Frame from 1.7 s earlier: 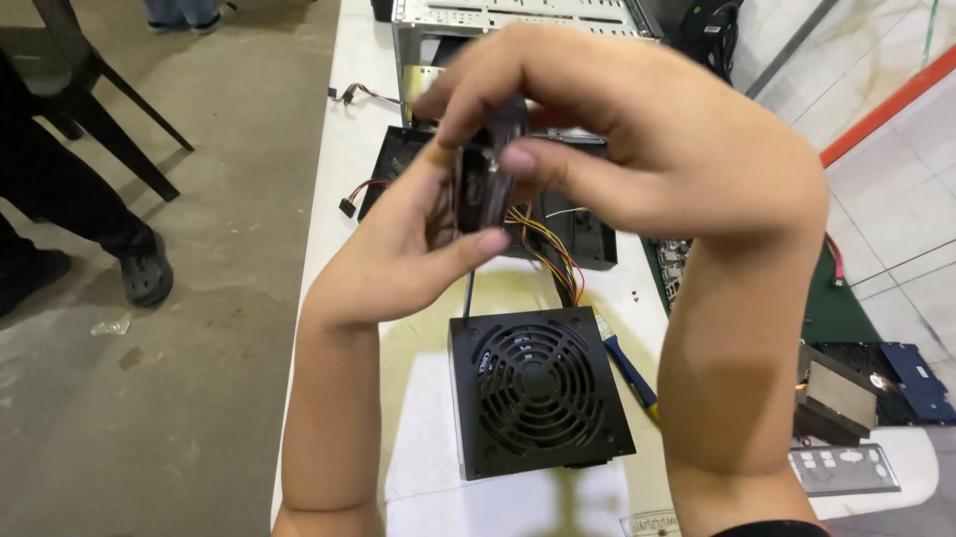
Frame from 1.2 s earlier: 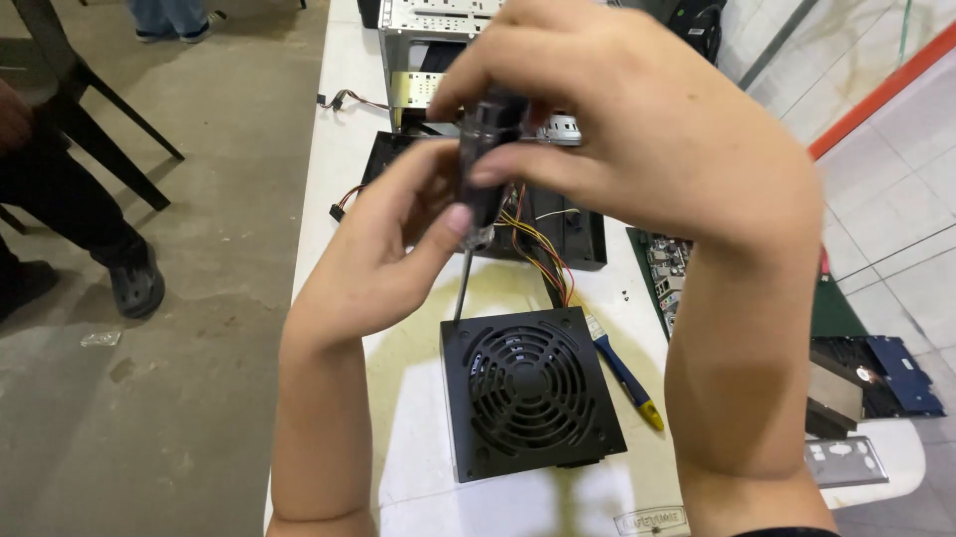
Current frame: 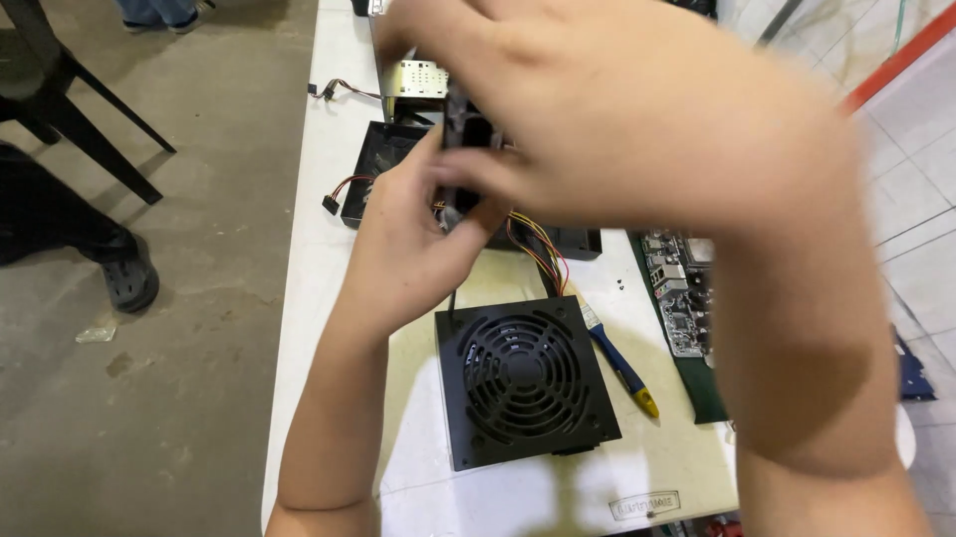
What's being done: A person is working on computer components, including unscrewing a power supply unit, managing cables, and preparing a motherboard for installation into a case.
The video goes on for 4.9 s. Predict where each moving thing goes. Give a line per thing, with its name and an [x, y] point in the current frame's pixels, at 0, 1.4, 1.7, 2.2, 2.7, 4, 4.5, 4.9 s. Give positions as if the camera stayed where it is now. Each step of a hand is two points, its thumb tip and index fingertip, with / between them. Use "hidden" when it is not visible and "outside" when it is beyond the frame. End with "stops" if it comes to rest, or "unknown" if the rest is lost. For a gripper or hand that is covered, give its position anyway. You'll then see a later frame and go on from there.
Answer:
long screwdriver with dark translucent handle: [460, 186] [479, 184] [472, 186] [475, 179] [469, 179] [476, 176] [481, 192] [479, 189]
left hand: [497, 199]/[482, 174] [522, 199]/[499, 164] [513, 192]/[495, 160] [519, 198]/[492, 122] [509, 190]/[497, 142] [517, 197]/[501, 159] [523, 213]/[510, 170] [520, 210]/[512, 154]
right hand: [489, 152]/[407, 105] [497, 142]/[485, 92] [473, 143]/[480, 99] [466, 131]/[511, 98] [421, 135]/[533, 95] [486, 136]/[463, 74] [437, 120]/[527, 105] [432, 109]/[531, 106]

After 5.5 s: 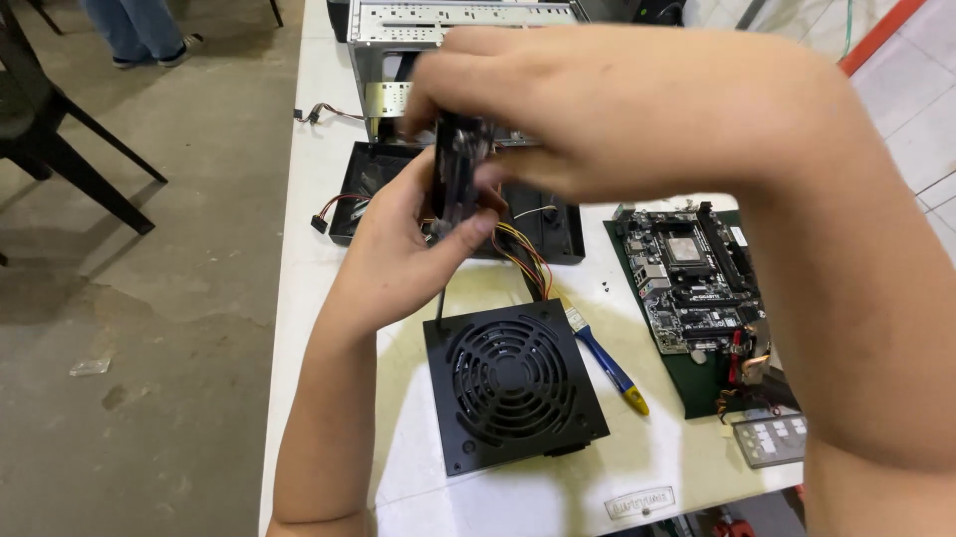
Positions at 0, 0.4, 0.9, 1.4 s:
long screwdriver with dark translucent handle: [454, 194] [448, 187] [446, 211] [453, 216]
left hand: [495, 218]/[479, 191] [483, 211]/[470, 192] [485, 215]/[471, 182] [471, 228]/[463, 198]
right hand: [476, 174]/[435, 125] [446, 163]/[405, 130] [419, 159]/[424, 116] [435, 128]/[428, 145]

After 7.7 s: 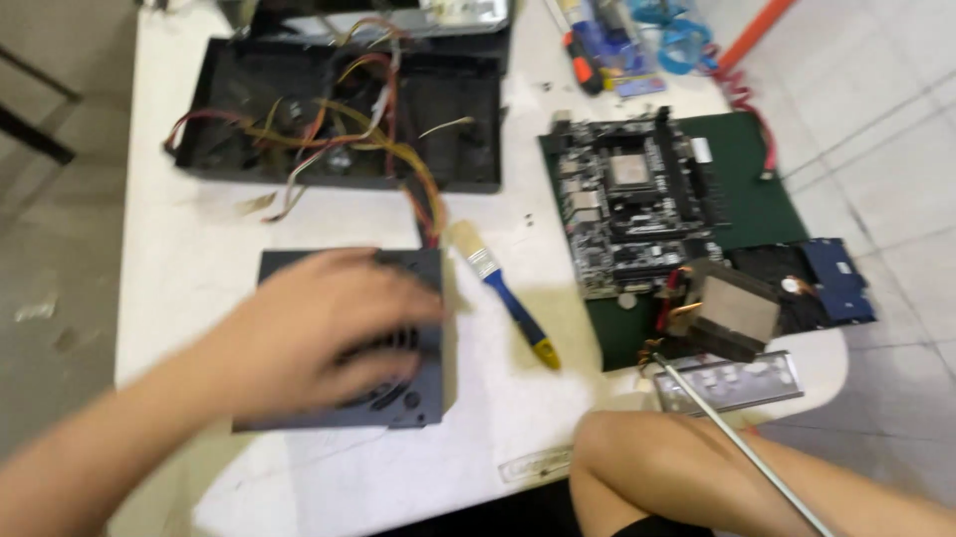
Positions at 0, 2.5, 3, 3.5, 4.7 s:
long screwdriver with dark translucent handle: hidden hidden [707, 174] [652, 239] [525, 306]
black power supply unit with fan grille: [347, 340] [298, 358] stops
small screw: [529, 224] [383, 185] [386, 199] hidden [347, 463]
left hand: [415, 370]/[445, 313] [355, 186]/[363, 171] [372, 210]/[364, 196] [395, 341]/[413, 256] [463, 391]/[469, 381]

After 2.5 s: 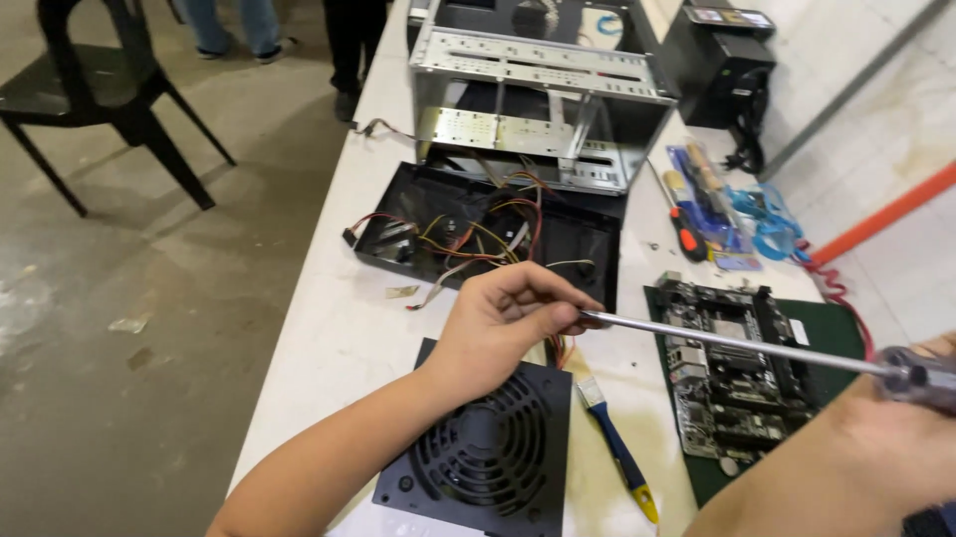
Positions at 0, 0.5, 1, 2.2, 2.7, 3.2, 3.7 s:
long screwdriver with dark translucent handle: hidden [852, 365] [815, 415] [761, 456] [749, 450] [788, 530] [750, 528]
small screw: [581, 313] [581, 325] hidden outside hidden hidden hidden
left hand: [576, 313]/[580, 303] [578, 334]/[581, 323] [584, 451]/[606, 380] [637, 515]/[641, 507] [618, 518]/[625, 509] outside/[620, 533] outside

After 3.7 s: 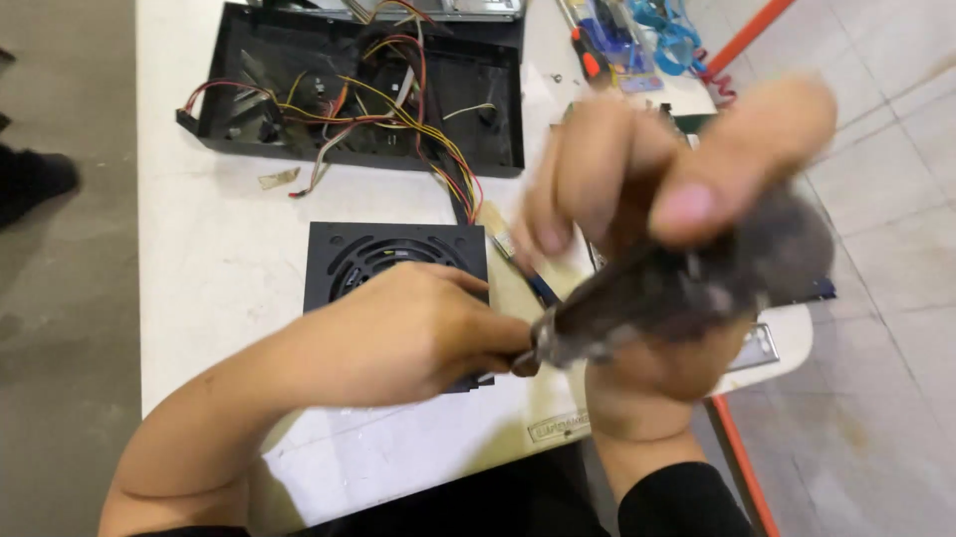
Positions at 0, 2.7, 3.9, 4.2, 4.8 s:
long screwdriver with dark translucent handle: [627, 306] [549, 269] [548, 355] [523, 372] [549, 317]
left hand: [528, 372]/[512, 368] [539, 320]/[512, 226] [563, 376]/[555, 322] [564, 404]/[547, 335] [426, 400]/[534, 298]
right hand: [701, 219]/[706, 217] [693, 270]/[670, 195] [541, 267]/[504, 162] [479, 214]/[537, 39] [494, 191]/[460, 121]

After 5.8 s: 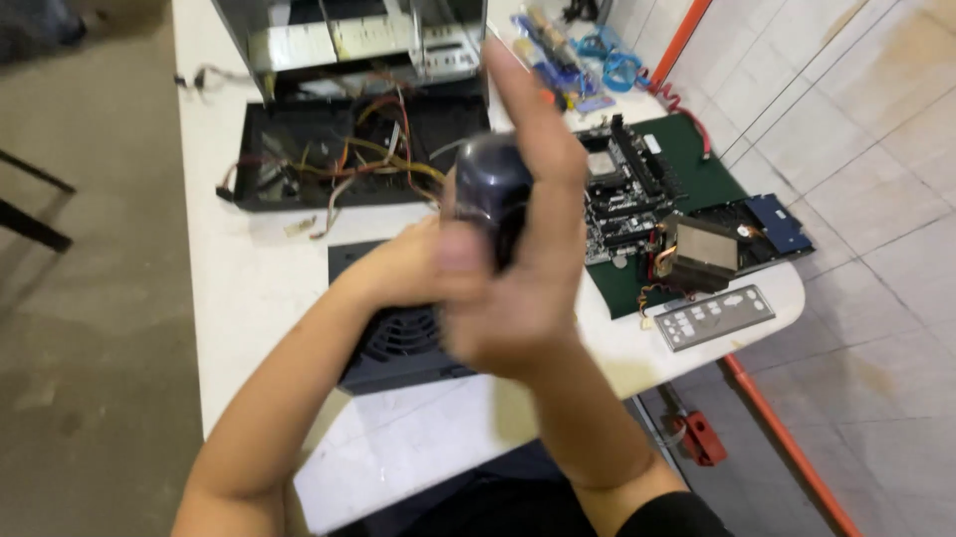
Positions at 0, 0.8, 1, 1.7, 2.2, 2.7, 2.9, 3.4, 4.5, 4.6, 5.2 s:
long screwdriver with dark translucent handle: [490, 201] [818, 340] [788, 337] [788, 336] [733, 350] [694, 316] [680, 304] [690, 307] [456, 207] [425, 207] [317, 250]
small screw: hidden hidden hidden hidden [456, 418] [484, 384] [487, 397] [513, 406] [344, 378] [335, 378] [290, 415]
left hand: [474, 251]/[488, 218] [487, 205]/[497, 186] [520, 196]/[524, 196] [563, 278]/[551, 280] [456, 436]/[451, 434] [483, 389]/[463, 410] [485, 404]/[471, 416] [505, 411]/[483, 427] [340, 375]/[336, 345] [351, 377]/[344, 342] [358, 369]/[358, 347]
right hand: [441, 197]/[491, 94] outside/[938, 333] outside/[903, 318] [887, 347]/[902, 314] [868, 352]/[864, 336] unknown

